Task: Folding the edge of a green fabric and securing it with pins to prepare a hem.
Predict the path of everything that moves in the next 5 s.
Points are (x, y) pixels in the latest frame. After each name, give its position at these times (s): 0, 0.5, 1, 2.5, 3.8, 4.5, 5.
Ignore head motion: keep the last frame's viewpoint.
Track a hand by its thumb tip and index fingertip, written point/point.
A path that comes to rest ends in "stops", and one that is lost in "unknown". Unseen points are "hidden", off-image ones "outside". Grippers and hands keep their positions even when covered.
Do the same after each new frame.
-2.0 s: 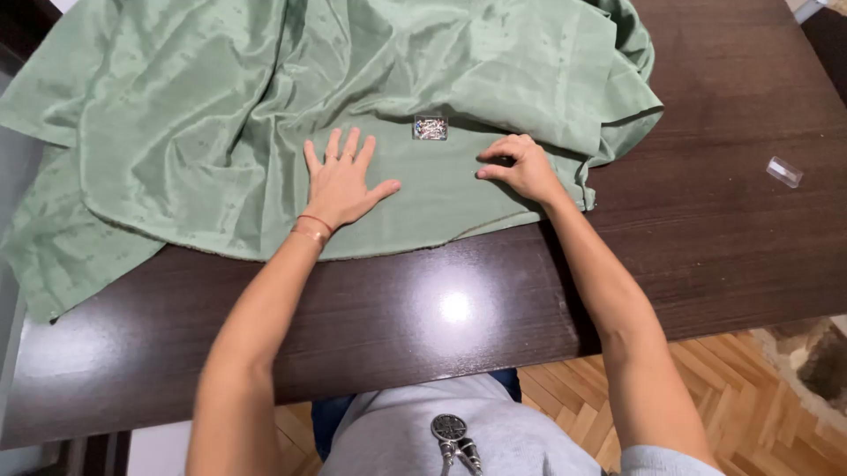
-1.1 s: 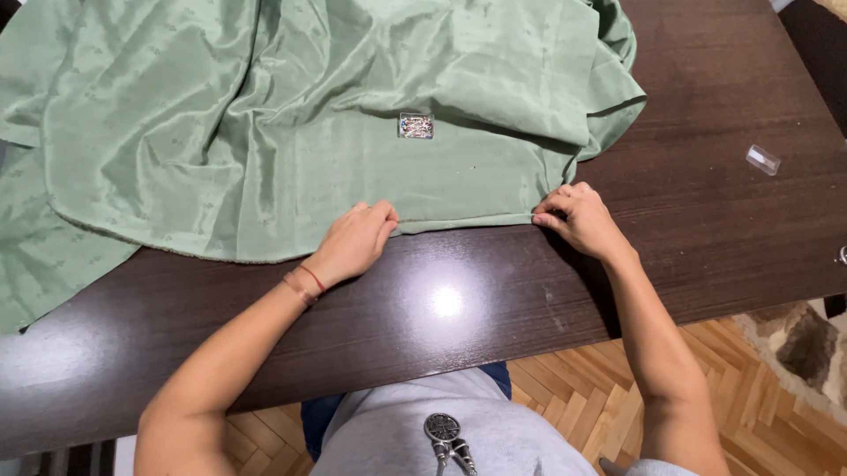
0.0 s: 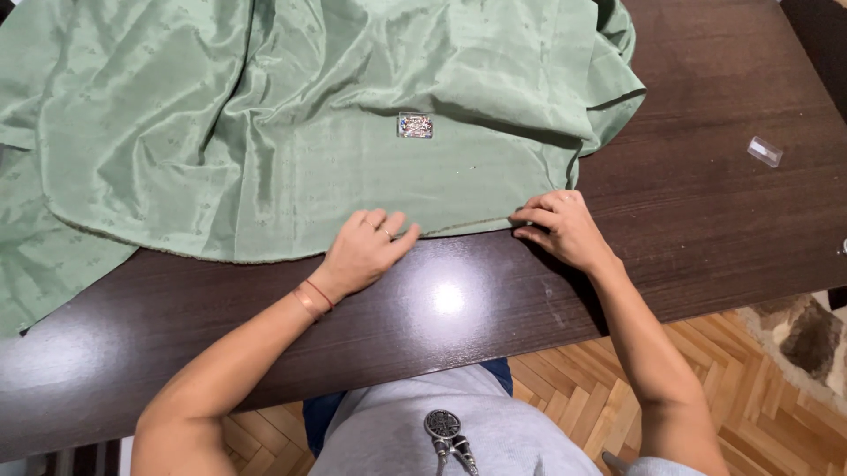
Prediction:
sewing pin: (474, 168) (474, 168) (474, 168) (474, 168) (469, 173) (411, 221) (411, 222)
left hand: (408, 239)/(414, 229) (417, 233)/(414, 227) (413, 232)/(404, 230) (404, 224)/(406, 222) (394, 220)/(405, 231) (401, 230)/(392, 226) (396, 231)/(387, 235)
right hand: (516, 230)/(515, 217) (521, 230)/(518, 222) (521, 224)/(524, 221) (534, 220)/(532, 215) (471, 176)/(472, 168) (420, 224)/(419, 222) (419, 227)/(421, 224)

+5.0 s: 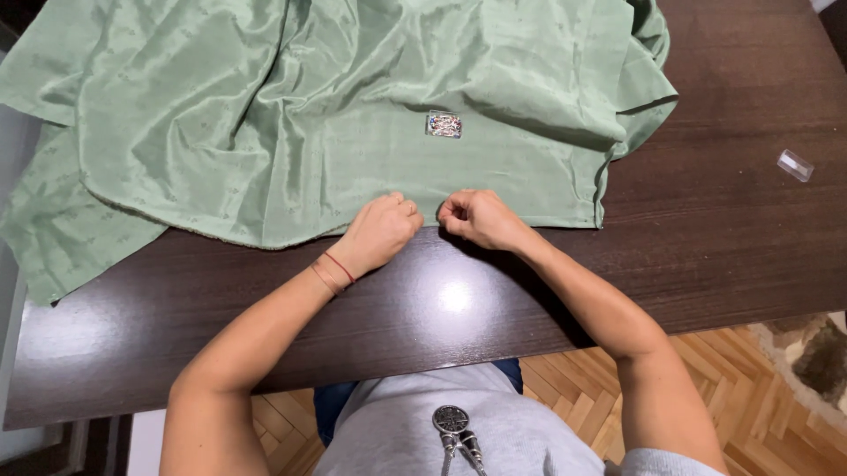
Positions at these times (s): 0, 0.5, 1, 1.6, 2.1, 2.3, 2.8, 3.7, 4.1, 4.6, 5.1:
sewing pin: hidden hidden hidden hidden hidden hidden hidden (446, 118) (466, 120) (516, 220) (520, 223)
left hand: (418, 227)/(408, 230) (418, 230)/(412, 230) (424, 237)/(418, 229) (421, 239)/(417, 229) (421, 239)/(416, 229) (420, 239)/(415, 226) (419, 238)/(403, 231) (496, 290)/(479, 223) (489, 224)/(482, 221) (494, 223)/(490, 221) (483, 223)/(497, 225)
right hand: (442, 224)/(444, 221) (442, 223)/(444, 223) (436, 223)/(443, 224) (431, 230)/(441, 225) (430, 230)/(443, 225) (428, 227)/(439, 223) (450, 127)/(453, 125) (458, 122)/(452, 115) (471, 119)/(473, 118) (524, 221)/(530, 218) (526, 223)/(532, 222)

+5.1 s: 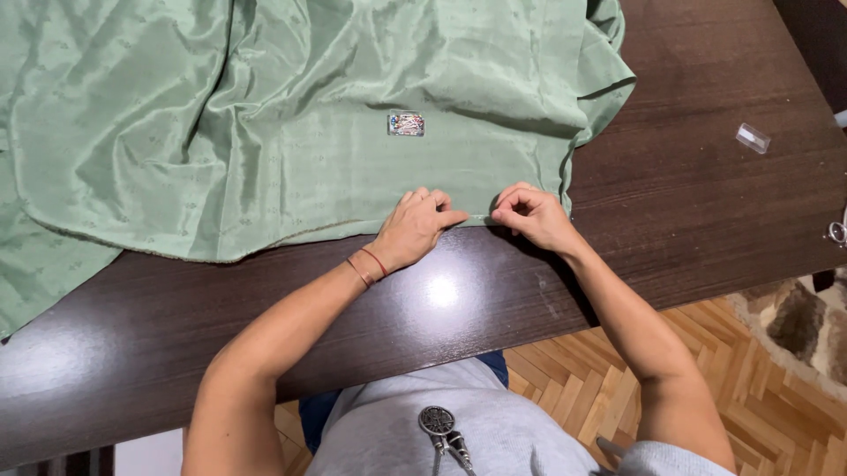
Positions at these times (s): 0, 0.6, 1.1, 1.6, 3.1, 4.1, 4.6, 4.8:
left hand: (449, 220)/(463, 220) (449, 220)/(463, 225) (448, 220)/(466, 224) (455, 232)/(464, 224) (326, 242)/(318, 222) (350, 232)/(336, 205) (331, 238)/(326, 225) (331, 238)/(330, 226)
right hand: (492, 217)/(498, 215) (490, 225)/(496, 219) (490, 221)/(498, 216) (487, 224)/(489, 220) (541, 218)/(545, 201) (492, 205)/(494, 191) (442, 224)/(442, 211) (444, 226)/(444, 215)

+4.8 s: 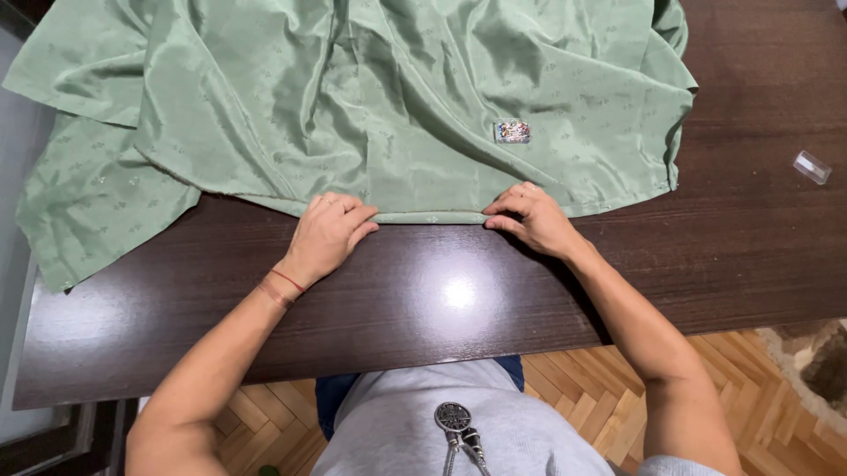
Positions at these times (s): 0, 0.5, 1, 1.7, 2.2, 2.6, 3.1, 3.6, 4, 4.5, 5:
sewing pin: hidden hidden hidden hidden hidden hidden hidden hidden hidden (508, 124) (479, 135)
left hand: (374, 224)/(375, 212) (370, 230)/(368, 226) (370, 227)/(364, 228) (363, 221)/(359, 216) (369, 220)/(377, 222) (359, 216)/(380, 223) (367, 227)/(367, 232) (378, 235)/(379, 228) (365, 225)/(365, 231) (368, 225)/(367, 231) (361, 229)/(363, 233)
right hand: (486, 224)/(487, 212) (488, 229)/(490, 221) (486, 223)/(491, 223) (495, 218)/(497, 208) (509, 215)/(511, 206) (513, 224)/(515, 213) (515, 224)/(516, 212) (511, 128)/(514, 122) (509, 128)/(514, 121) (509, 120)/(511, 113) (489, 139)/(486, 126)

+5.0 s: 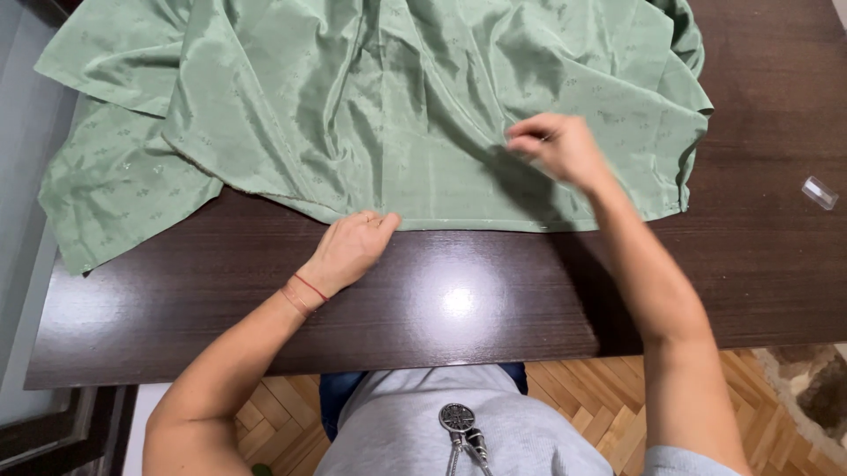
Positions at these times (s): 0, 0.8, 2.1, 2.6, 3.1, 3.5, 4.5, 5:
green satin fabric: (393, 114) (391, 118) (393, 115) (394, 112) (406, 108) (417, 108) (402, 104) (407, 118)
small clear box of pins: (540, 139) (540, 139) (540, 139) (540, 139) (540, 139) (540, 139) (624, 117) (448, 111)
sewing pin: (506, 141) (403, 226) (398, 231) (490, 211) (490, 211) (490, 211) hidden hidden
left hand: (381, 229)/(383, 232) (384, 233)/(384, 236) (388, 238)/(387, 236) (238, 204)/(221, 166) (302, 161)/(299, 157) (341, 189)/(340, 191) (377, 187)/(364, 190) (344, 217)/(332, 222)
right hand: (511, 147)/(509, 134) (411, 230)/(410, 224) (399, 232)/(407, 223) (492, 229)/(485, 221) (549, 238)/(547, 224) (579, 157)/(567, 137) (628, 144)/(644, 119) (470, 143)/(472, 110)

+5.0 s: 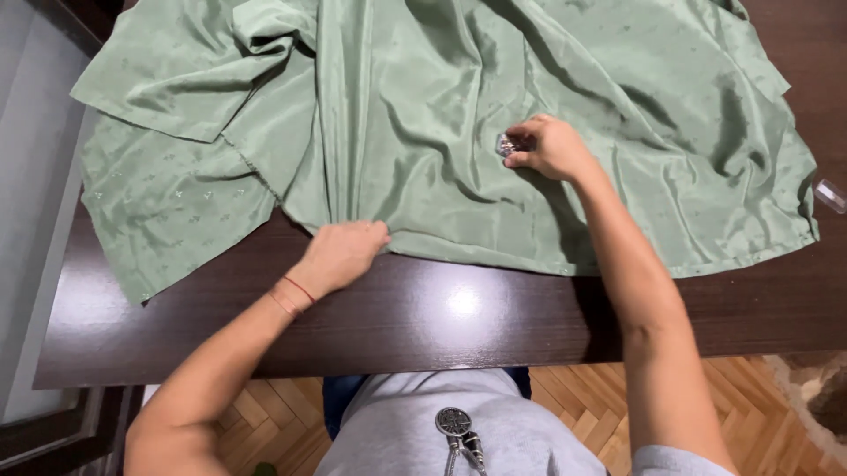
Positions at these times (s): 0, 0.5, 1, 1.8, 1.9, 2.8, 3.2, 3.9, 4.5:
left hand: (387, 240)/(373, 244) (421, 194)/(417, 164) (419, 167)/(384, 123) (430, 246)/(423, 235) (430, 244)/(424, 235) (424, 235)/(414, 235) (424, 236)/(418, 234) (422, 240)/(417, 248) (411, 237)/(404, 246)
right hand: (506, 164)/(508, 132) (559, 190)/(581, 165) (556, 149)/(577, 124) (490, 243)/(488, 234) (491, 244)/(490, 234) (505, 239)/(503, 234) (512, 240)/(514, 232) (553, 244)/(553, 231) (545, 214)/(545, 200)

